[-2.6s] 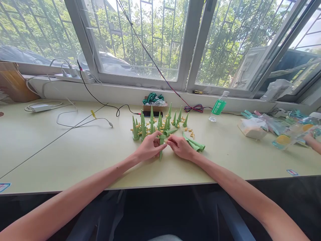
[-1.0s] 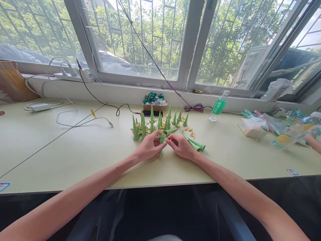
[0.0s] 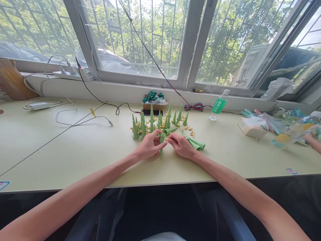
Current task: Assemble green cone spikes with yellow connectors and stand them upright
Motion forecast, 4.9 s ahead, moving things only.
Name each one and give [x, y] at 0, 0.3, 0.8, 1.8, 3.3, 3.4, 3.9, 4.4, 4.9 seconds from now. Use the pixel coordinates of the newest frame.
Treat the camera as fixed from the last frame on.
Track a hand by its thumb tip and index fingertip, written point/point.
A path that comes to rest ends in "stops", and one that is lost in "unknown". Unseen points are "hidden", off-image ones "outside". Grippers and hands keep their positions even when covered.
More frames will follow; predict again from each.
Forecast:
left hand: [168, 143]/[164, 136] [168, 143]/[165, 137] [167, 143]/[164, 136] [168, 143]/[165, 137] [167, 143]/[165, 136] [167, 143]/[165, 135] [168, 151]/[168, 145] [166, 149]/[168, 147] [165, 145]/[168, 142]
right hand: [169, 140]/[171, 144] [169, 139]/[172, 145] [167, 140]/[170, 143] [169, 140]/[172, 146] [168, 140]/[173, 146] [168, 139]/[173, 145] [169, 137]/[173, 144] [173, 133]/[173, 138] [188, 127]/[188, 130]

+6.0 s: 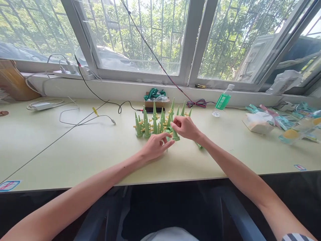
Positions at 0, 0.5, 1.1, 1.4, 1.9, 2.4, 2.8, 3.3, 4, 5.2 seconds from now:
green paper cone: [175, 134] [169, 139] [168, 138] [169, 139] [170, 139] [170, 139] [169, 139] [170, 139] [169, 138] [159, 127]
yellow connector: hidden hidden hidden hidden hidden hidden hidden [195, 124] [195, 119] [166, 129]
left hand: [174, 141]/[172, 140] [174, 142]/[168, 145] [172, 137]/[166, 144] [172, 141]/[164, 146] [172, 141]/[162, 145] [171, 142]/[162, 145] [172, 142]/[162, 145] [172, 141]/[162, 145] [172, 139]/[163, 144] [165, 129]/[157, 136]
right hand: [172, 124]/[177, 128] [168, 130]/[171, 134] [190, 121]/[188, 123] [193, 122]/[190, 121] [194, 124]/[192, 122] [192, 127]/[192, 124] [193, 125]/[192, 123] [195, 122]/[193, 123] [195, 116]/[193, 117] [168, 130]/[168, 131]

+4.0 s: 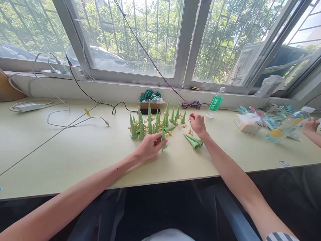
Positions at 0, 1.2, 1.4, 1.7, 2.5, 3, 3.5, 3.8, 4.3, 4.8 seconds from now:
green paper cone: [164, 139] [155, 128] [155, 129] [155, 129] [156, 130] [156, 131] [159, 133] [158, 137] [159, 138] [156, 133]
yellow connector: [190, 120] [162, 131] [162, 131] [162, 131] [163, 129] [161, 131] stops
left hand: [167, 141]/[158, 145] [160, 130]/[152, 138] [160, 130]/[152, 138] [161, 131]/[153, 138] [162, 132]/[157, 138] [161, 132]/[159, 137] [164, 138]/[156, 142] [165, 141]/[161, 145] [165, 142]/[160, 147] [164, 137]/[161, 140]
right hand: [190, 117]/[188, 118] [163, 132]/[163, 132] [163, 131]/[164, 132] [163, 130]/[164, 132] [164, 129]/[164, 132] [163, 131]/[163, 135] [163, 131]/[164, 136] [162, 133]/[163, 136] [163, 133]/[163, 136] [162, 134]/[160, 134]

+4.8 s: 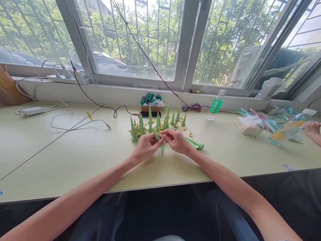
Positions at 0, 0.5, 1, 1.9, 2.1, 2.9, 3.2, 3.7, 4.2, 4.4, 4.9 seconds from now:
green paper cone: [156, 136] [157, 137] [158, 137] [158, 137] [160, 137] [163, 140] [162, 138] [161, 136] [163, 138] stops
yellow connector: [160, 136] [161, 136] [162, 136] [164, 135] [165, 135] [166, 133] [166, 133] [165, 134] [166, 135] stops
left hand: [164, 139]/[162, 143] [164, 141]/[158, 147] [164, 141]/[159, 146] [163, 141]/[163, 142] [162, 142]/[164, 137] [165, 138]/[160, 146] [165, 141]/[160, 145] [166, 139]/[160, 143] [159, 128]/[161, 146] [159, 129]/[163, 146] [163, 137]/[163, 137]
right hand: [163, 137]/[161, 137] [163, 136]/[166, 142] [163, 135]/[170, 143] [164, 133]/[171, 141] [166, 131]/[173, 140] [167, 130]/[172, 140] [167, 130]/[173, 142] [166, 131]/[170, 141] [168, 131]/[172, 140] stops

